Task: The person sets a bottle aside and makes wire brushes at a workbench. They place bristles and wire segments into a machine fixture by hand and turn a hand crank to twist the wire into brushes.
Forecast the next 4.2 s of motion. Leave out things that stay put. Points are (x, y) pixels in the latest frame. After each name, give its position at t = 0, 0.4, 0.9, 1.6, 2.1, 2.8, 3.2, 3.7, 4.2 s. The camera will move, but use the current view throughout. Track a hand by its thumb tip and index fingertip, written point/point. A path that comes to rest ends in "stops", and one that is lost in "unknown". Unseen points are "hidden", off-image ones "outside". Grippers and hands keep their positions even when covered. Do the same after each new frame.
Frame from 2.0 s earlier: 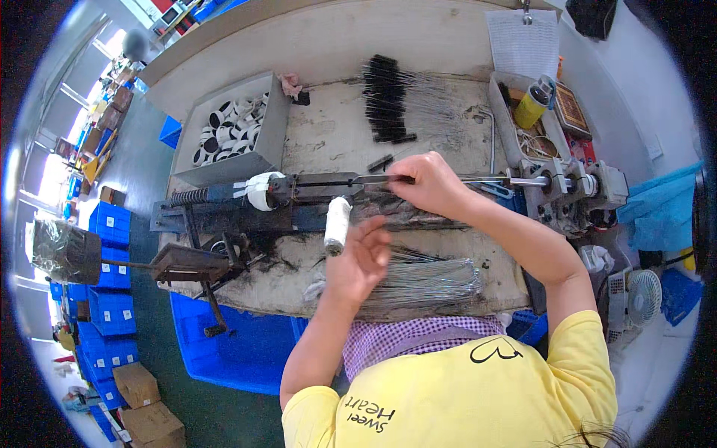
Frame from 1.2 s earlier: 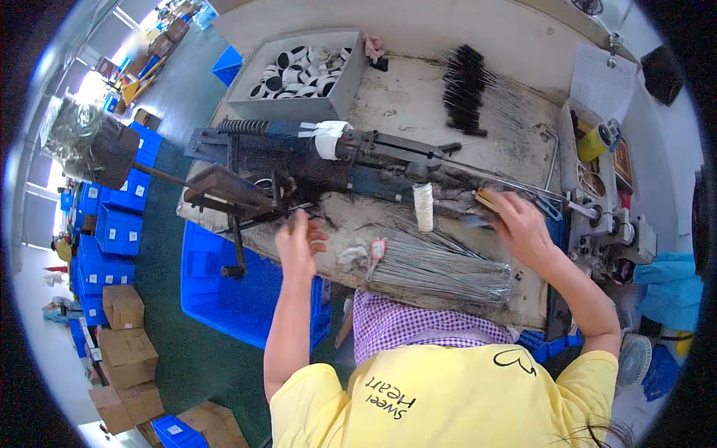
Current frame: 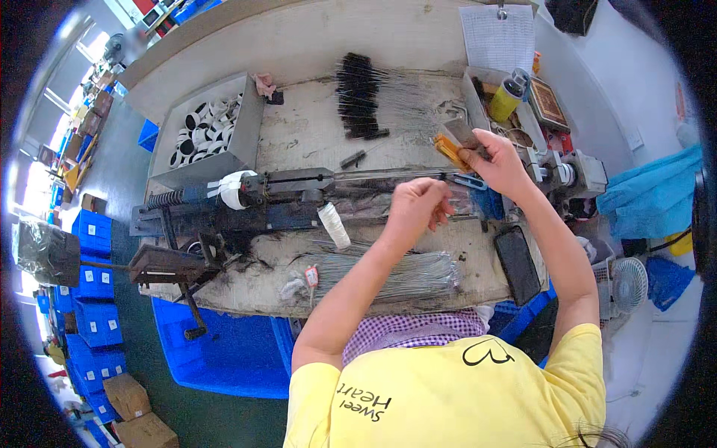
flat metal comb: (465, 137) (385, 149) (381, 139) (383, 196) hidden hidden (399, 185) (401, 165) (405, 202)
small orange bristle tray: (451, 152) (389, 167) (379, 175) (368, 176) stops
left hand: (435, 181)/(442, 190) (367, 180)/(380, 187) (373, 183)/(384, 180) (384, 205)/(370, 169) (382, 201)/(367, 171) (380, 200)/(367, 171) (378, 198)/(364, 171) (379, 199)/(360, 168) (373, 200)/(363, 170)
right hand: (461, 152)/(463, 143) (402, 160)/(409, 153) (391, 159)/(390, 160) (393, 201)/(389, 194) (411, 176)/(405, 172) (413, 177)/(407, 176) (413, 184)/(408, 182) (421, 169)/(413, 147) (425, 190)/(416, 175)

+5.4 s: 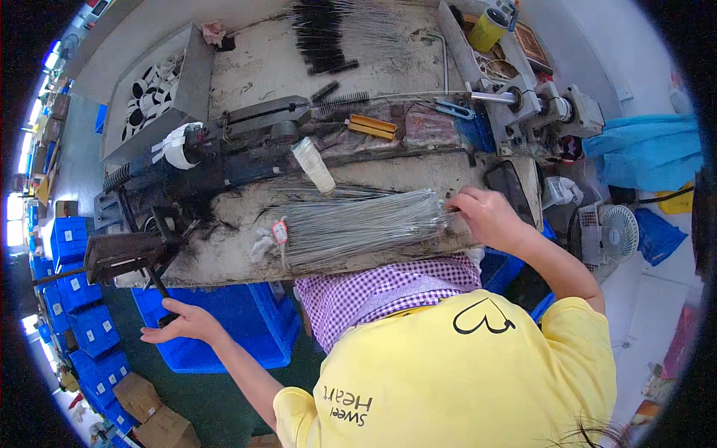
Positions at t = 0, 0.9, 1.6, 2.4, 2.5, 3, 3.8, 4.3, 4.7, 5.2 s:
flat metal comb: hidden (398, 46) (376, 100) (346, 102) (335, 111) (327, 111) (401, 71) (445, 53) (396, 56) (340, 70)
small orange bristle tray: (372, 127) (372, 127) (372, 127) hidden hidden hidden (380, 126) (426, 67) (392, 77) (349, 108)
white-wrapped clamp lever: (314, 166) (310, 160) (290, 171) (290, 171) (290, 171) (296, 163) (283, 160) stops
folded metal wire: hidden (303, 52) (363, 94) (377, 99) (374, 101) (373, 103) (383, 100) stops
left hand: (162, 298)/(141, 333) (325, 155)/(330, 160) (344, 102)/(323, 95) (341, 138)/(356, 133) (331, 157)/(354, 157) (321, 152)/(308, 152) (191, 229)/(204, 229) (353, 125)/(367, 128) (336, 113)/(350, 121) (329, 115)/(345, 125)
right hand: (463, 217)/(454, 207) (409, 72)/(409, 58) (408, 90)/(400, 85) (340, 113)/(336, 105) (325, 119)/(321, 110) (320, 124)/(316, 117) (400, 130)/(397, 120) (451, 70)/(451, 59) (414, 76)/(418, 64) (359, 98)/(360, 99)

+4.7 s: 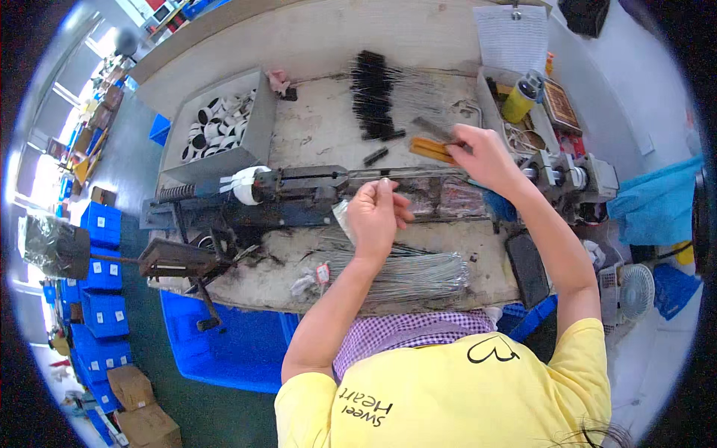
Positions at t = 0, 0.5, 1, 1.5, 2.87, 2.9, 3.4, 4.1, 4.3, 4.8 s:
flat metal comb: (437, 131) (390, 142) (450, 123) hidden hidden hidden hidden hidden hidden (420, 192)
small orange bristle tray: (432, 150) (395, 176) (380, 177) stops
left hand: (384, 178)/(395, 186) (378, 180)/(390, 189) (384, 201)/(377, 173) (394, 204)/(376, 171) (391, 197)/(378, 172) (392, 197)/(379, 172) (392, 198)/(379, 172) (390, 200)/(375, 171) stops
right hand: (450, 151)/(454, 140) (403, 168)/(405, 169) (465, 144)/(463, 140) (410, 189)/(406, 183) (424, 180)/(416, 176) (423, 180)/(415, 176) (421, 182)/(416, 178) (428, 173)/(422, 170) (427, 172)/(423, 171) (440, 180)/(432, 167)

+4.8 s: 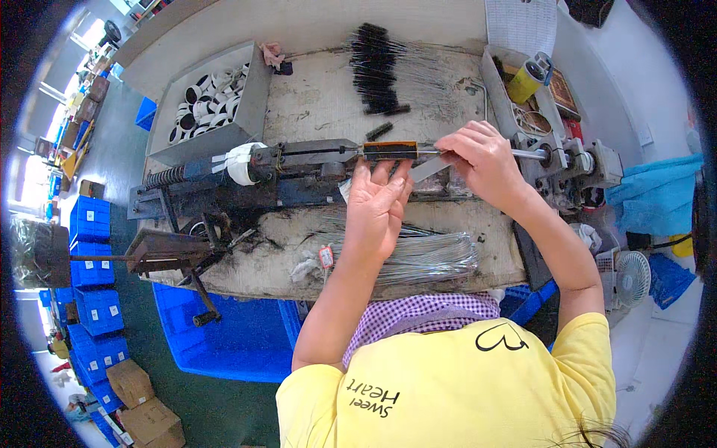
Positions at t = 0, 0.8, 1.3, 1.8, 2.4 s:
flat metal comb: (430, 169) (450, 237) (438, 273) (441, 272) (446, 290)
small orange bristle tray: (390, 150) (410, 163) stops
folded metal wire: (431, 150) (446, 143) stops
tuft of black bristles: (390, 151) (407, 141) stops
clump of black bristle scraps: hidden (242, 219) (258, 213) (279, 247) hidden
left hand: (402, 178)/(379, 143) (312, 259)/(286, 241) (273, 208)/(236, 209) (287, 247)/(269, 229) (268, 271)/(267, 269)
right hand: (451, 157)/(443, 144) (452, 216)/(442, 208) (441, 256)/(433, 247) (444, 258)/(439, 250) (452, 274)/(450, 266)

